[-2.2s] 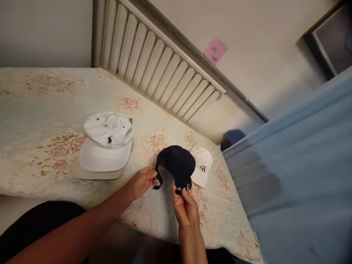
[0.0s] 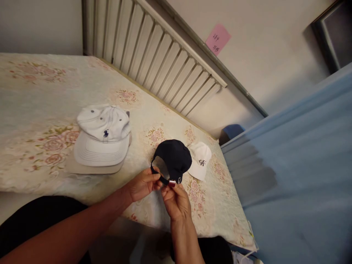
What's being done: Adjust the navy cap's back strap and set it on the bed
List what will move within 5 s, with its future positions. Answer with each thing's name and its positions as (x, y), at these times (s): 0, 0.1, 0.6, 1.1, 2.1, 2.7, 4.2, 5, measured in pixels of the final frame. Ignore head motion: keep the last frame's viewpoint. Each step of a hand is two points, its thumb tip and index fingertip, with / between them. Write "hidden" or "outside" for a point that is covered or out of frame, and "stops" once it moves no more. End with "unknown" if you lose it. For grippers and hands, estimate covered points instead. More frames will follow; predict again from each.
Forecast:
left hand: (161, 176)/(158, 173) (161, 176)/(158, 173) (162, 177)/(158, 175) (163, 180)/(160, 179) (164, 182)/(162, 181) (165, 181)/(164, 182) (160, 168)/(164, 170) (157, 164)/(159, 159)
right hand: (170, 182)/(174, 179) (170, 182)/(174, 180) (168, 183)/(173, 177) (167, 183)/(170, 179) (167, 183)/(171, 177) (166, 183)/(171, 177) (170, 183)/(176, 177) (179, 184)/(186, 179)

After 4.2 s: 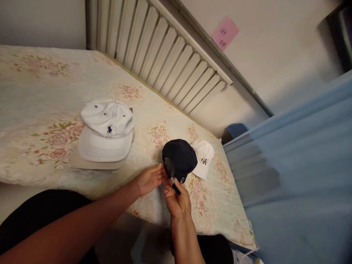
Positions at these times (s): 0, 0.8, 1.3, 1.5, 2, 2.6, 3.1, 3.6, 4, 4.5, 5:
navy cap: (179, 158) (178, 154) (177, 152) (178, 153) (176, 154) (178, 158) (180, 160) (183, 163) stops
left hand: (163, 166)/(166, 168) (161, 161)/(162, 156) (161, 164)/(161, 161) (164, 170)/(168, 166) (175, 186)/(178, 175) (179, 186)/(178, 179) (185, 184)/(181, 180) (193, 183)/(188, 186) stops
right hand: (173, 180)/(179, 175) (183, 182)/(190, 177) (183, 182)/(190, 176) (183, 181)/(190, 177) (180, 181)/(185, 180) (183, 185)/(188, 180) (185, 185)/(188, 181) (187, 190)/(190, 192) (197, 193)/(192, 197) (193, 192)/(192, 191) (196, 191)/(195, 192)

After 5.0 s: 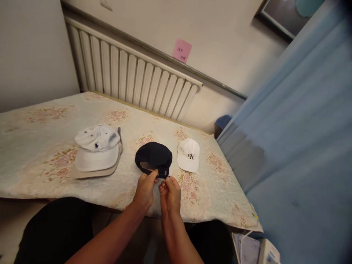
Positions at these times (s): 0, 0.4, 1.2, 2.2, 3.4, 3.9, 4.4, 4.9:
navy cap: (154, 158) (154, 157) (156, 156) (154, 155) (150, 171) (151, 176) (160, 194) (164, 198)
left hand: (160, 170)/(157, 175) (159, 169)/(158, 175) (161, 172)/(158, 173) (160, 171)/(157, 174) (132, 170)/(139, 169) (152, 179)/(153, 179) (133, 184)/(130, 185) (160, 185)/(167, 179)
right hand: (167, 177)/(169, 179) (165, 178)/(167, 180) (163, 175)/(164, 177) (159, 174)/(162, 174) (168, 175)/(165, 173) (162, 175)/(159, 173) (165, 187)/(162, 181) (168, 194)/(166, 187)

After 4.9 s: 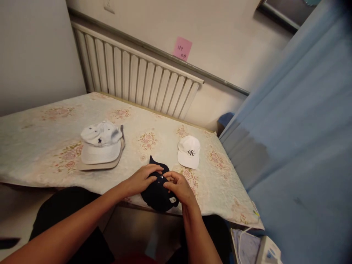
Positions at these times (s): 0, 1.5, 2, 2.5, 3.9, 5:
left hand: (156, 177)/(164, 172) (158, 181)/(157, 182) (157, 174)/(156, 180) (160, 178)/(165, 177) (162, 183)/(160, 178) (162, 184)/(161, 179)
right hand: (164, 185)/(162, 179) (168, 184)/(169, 177) (168, 177)/(166, 170) (169, 179)/(166, 173) (167, 185)/(163, 185) (167, 184)/(163, 184)

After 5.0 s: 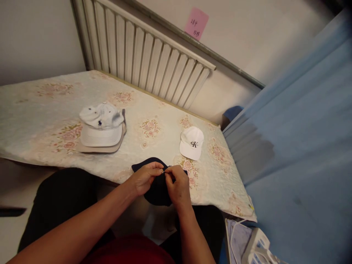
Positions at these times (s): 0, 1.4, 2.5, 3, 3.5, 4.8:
left hand: (164, 173)/(163, 168) (165, 174)/(163, 169) (164, 174)/(162, 169) (164, 174)/(162, 169) (164, 173)/(163, 169) (164, 181)/(162, 182)
right hand: (170, 174)/(165, 173) (170, 178)/(166, 172) (170, 177)/(165, 177) (171, 178)/(166, 174) (174, 178)/(168, 174) (186, 172)/(183, 174)

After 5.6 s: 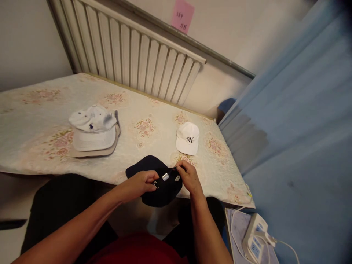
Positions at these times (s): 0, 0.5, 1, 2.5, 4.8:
navy cap: (156, 181) (156, 183) (157, 183) (169, 155) (163, 141)
left hand: (158, 189)/(159, 185) (161, 186)/(161, 186) (169, 184)/(168, 186) (176, 137)/(175, 135) (165, 149)/(167, 145)
right hand: (178, 167)/(176, 170) (177, 167)/(177, 169) (176, 169)/(175, 170) (177, 175)/(178, 175) unknown

